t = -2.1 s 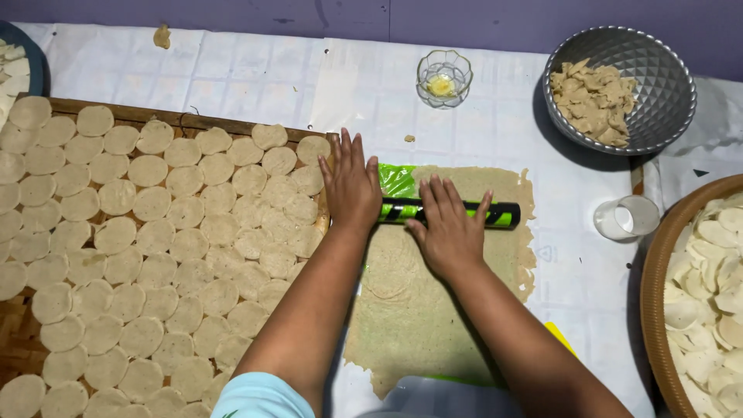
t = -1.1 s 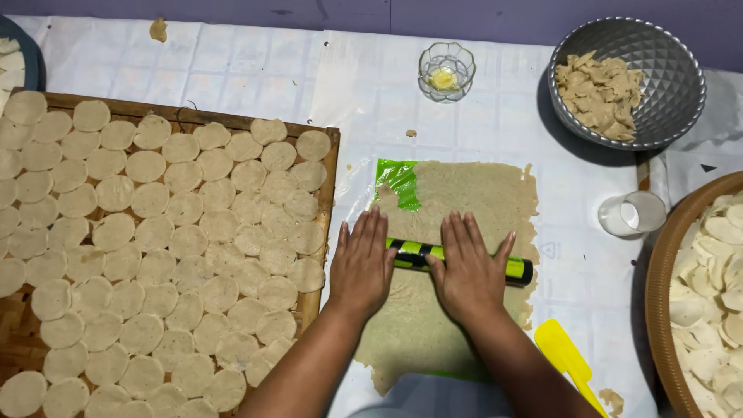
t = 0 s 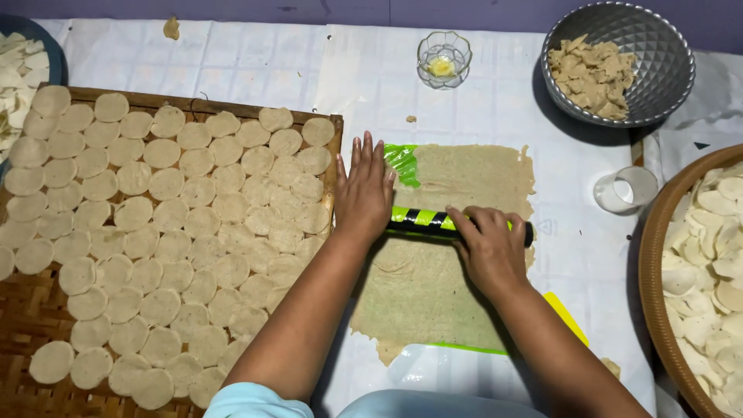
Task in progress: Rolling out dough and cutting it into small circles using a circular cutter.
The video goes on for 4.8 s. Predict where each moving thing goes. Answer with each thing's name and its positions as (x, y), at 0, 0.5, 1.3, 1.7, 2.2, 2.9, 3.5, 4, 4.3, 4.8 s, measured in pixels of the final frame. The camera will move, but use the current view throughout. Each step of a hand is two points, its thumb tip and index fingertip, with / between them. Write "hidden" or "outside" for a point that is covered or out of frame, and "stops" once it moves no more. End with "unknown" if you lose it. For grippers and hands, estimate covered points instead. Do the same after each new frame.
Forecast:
green and black striped rolling pin: (448, 225) (433, 240) (441, 272) (431, 299) (430, 340) (436, 245) (425, 176) (432, 179) (427, 151) (429, 134)
left hand: (391, 173)/(380, 145) (390, 193)/(373, 163) (391, 217)/(375, 183) (385, 265)/(380, 228) (385, 343)/(375, 304) (379, 255)/(383, 224) (381, 123)/(369, 101) (384, 176)/(375, 152) (390, 123)/(380, 103) (371, 76)/(363, 61)
right hand: (455, 245)/(449, 212) (453, 204)/(465, 181) (469, 220)/(486, 189) (460, 267)/(465, 238) (452, 352)/(465, 310) (470, 262)/(460, 232) (442, 120)/(461, 95) (439, 192)/(454, 159) (447, 134)/(463, 111) (450, 153)/(449, 127)

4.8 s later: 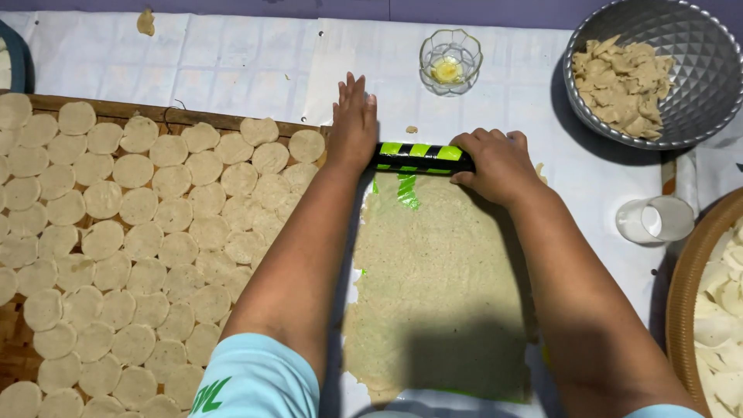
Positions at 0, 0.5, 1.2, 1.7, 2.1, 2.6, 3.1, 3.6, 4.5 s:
green and black striped rolling pin: (432, 159) (433, 244) (439, 216) (438, 176) (429, 170) (440, 197) (448, 165) (443, 205) (426, 227)
left hand: (369, 97)/(361, 79) (376, 216)/(364, 187) (379, 164)/(365, 137) (387, 94)/(364, 70) (354, 90)/(351, 61) (402, 171)/(388, 142) (406, 115)/(388, 84) (403, 190)/(384, 154) (386, 240)/(386, 211)
right hand: (455, 180)/(454, 151) (433, 258)/(445, 218) (436, 204)/(449, 173) (459, 114)/(476, 94) (457, 193)/(454, 153) (446, 198)/(461, 163) (611, 77)/(601, 71) (640, 86)/(653, 75) (430, 192)/(427, 177)

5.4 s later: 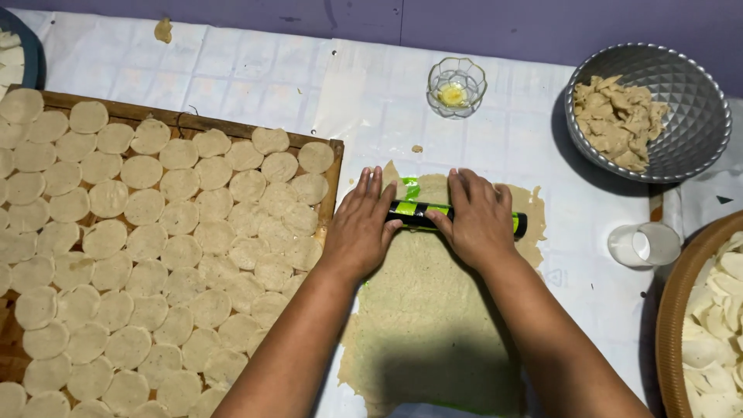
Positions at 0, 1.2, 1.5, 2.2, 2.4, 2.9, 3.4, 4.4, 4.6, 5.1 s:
green and black striped rolling pin: (440, 217) (435, 216) (433, 237) (441, 208) (440, 231) (434, 210) (435, 193) (438, 176) (438, 194) (427, 216)
left hand: (401, 220)/(392, 186) (377, 274)/(385, 242) (391, 227)/(381, 199) (400, 172)/(386, 142) (396, 224)/(384, 188) (397, 199)/(383, 168) (398, 160)/(387, 133) (390, 129)/(380, 113) (389, 171)/(385, 148) (385, 178)/(375, 151)
right hand: (429, 211)/(452, 175) (429, 193)/(445, 165) (425, 232)/(450, 199) (436, 186)/(460, 152) (434, 238)/(457, 199) (451, 205)/(466, 173) (457, 171)/(472, 143) (453, 186)/(461, 164) (462, 216)/(461, 180) (445, 192)/(458, 169)

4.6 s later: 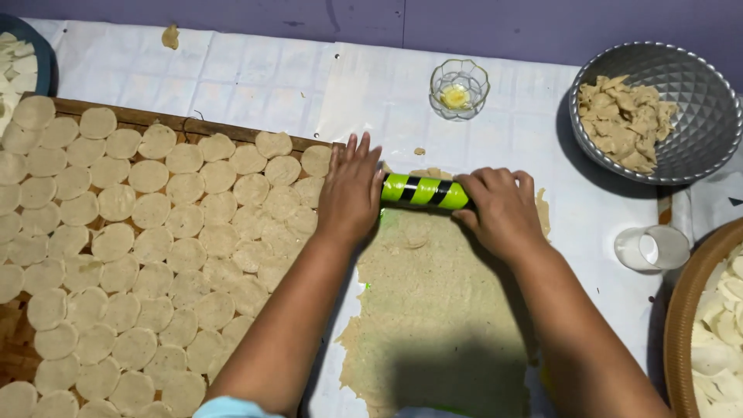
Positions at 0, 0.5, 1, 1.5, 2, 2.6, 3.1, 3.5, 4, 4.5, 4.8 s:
green and black striped rolling pin: (434, 194) (423, 216) (422, 217) (428, 187) (434, 191) (436, 186) (440, 182) (436, 183) (448, 237) (453, 201) (450, 231)
left hand: (384, 172)/(380, 150) (381, 178)/(372, 153) (382, 183)/(369, 157) (384, 131)/(369, 109) (389, 138)/(373, 113) (385, 130)/(369, 107) (383, 124)/(368, 105) (384, 124)/(370, 106) (381, 203)/(376, 175) (391, 144)/(380, 119) (384, 197)/(367, 166)
right hand: (459, 216)/(457, 179) (441, 192)/(454, 168) (439, 194)/(457, 165) (440, 142)/(460, 113) (454, 149)/(471, 119) (461, 138)/(463, 137) (393, 208)/(398, 212) (433, 198)/(420, 165) (432, 250)/(430, 214) (437, 169)/(449, 144) (447, 247)/(451, 214)

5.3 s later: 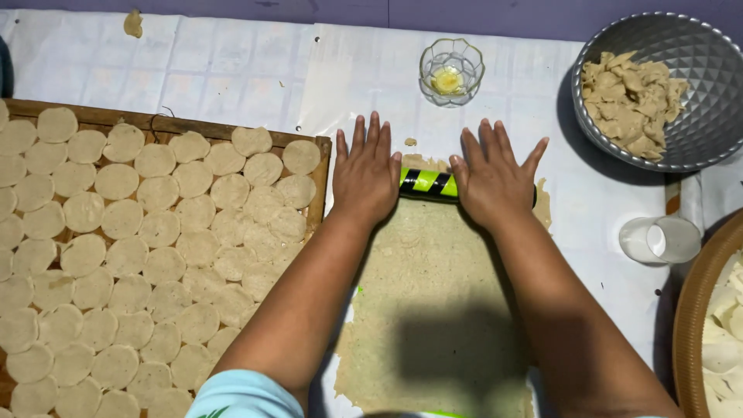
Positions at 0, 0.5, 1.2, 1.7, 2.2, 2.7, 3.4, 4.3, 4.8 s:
green and black striped rolling pin: (445, 187) (443, 154) (435, 265) (432, 243) (424, 228) (432, 230) (439, 174) (442, 348) (434, 410)
left hand: (400, 154)/(387, 127) (390, 86)/(373, 63) (388, 234)/(379, 202) (390, 200)/(380, 173) (388, 171)/(371, 142) (390, 235)/(392, 209) (390, 113)/(381, 88) (397, 249)/(379, 213) (391, 348)/(382, 305)
right hand: (454, 155)/(465, 135) (474, 178)/(474, 146) (447, 263)/(470, 230) (447, 236)/(469, 203) (442, 195)/(464, 166) (445, 262)/(467, 222) (466, 192)/(468, 161) (482, 275)/(502, 243) (464, 376)/(485, 333)

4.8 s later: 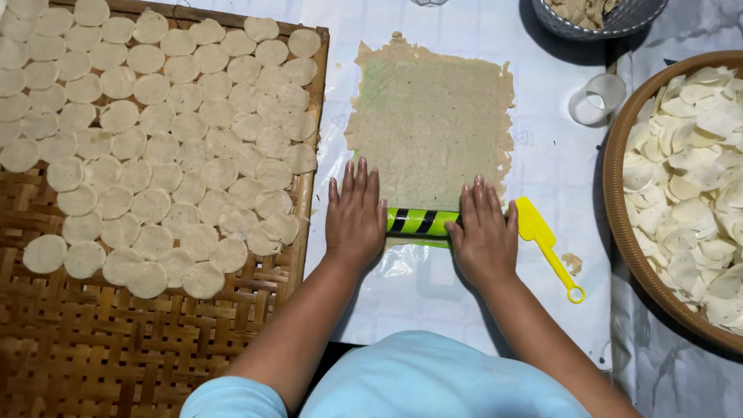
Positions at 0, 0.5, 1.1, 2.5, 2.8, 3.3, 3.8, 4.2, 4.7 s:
green and black striped rolling pin: (423, 223) (422, 256) (443, 206) (589, 220) stops
translucent plastic cup cutter: (597, 100) (597, 100) (597, 100) (593, 98) (579, 108) (502, 220) (487, 236) (480, 234) (476, 235)
left hand: (384, 200)/(375, 169) (375, 264)/(379, 229) (421, 183)/(400, 151) (419, 258)/(417, 226) (421, 256)/(418, 225) (421, 256)/(422, 226) (421, 257)/(421, 227) (422, 258)/(422, 228) (421, 259)/(413, 220)
right hand: (447, 223)/(465, 187) (468, 269)/(460, 238) (466, 191)/(490, 158) (578, 115)/(610, 75) (580, 108)/(575, 80) (509, 241)/(513, 195) (488, 260)/(494, 218) (472, 257)/(481, 211) (468, 202)/(473, 212)

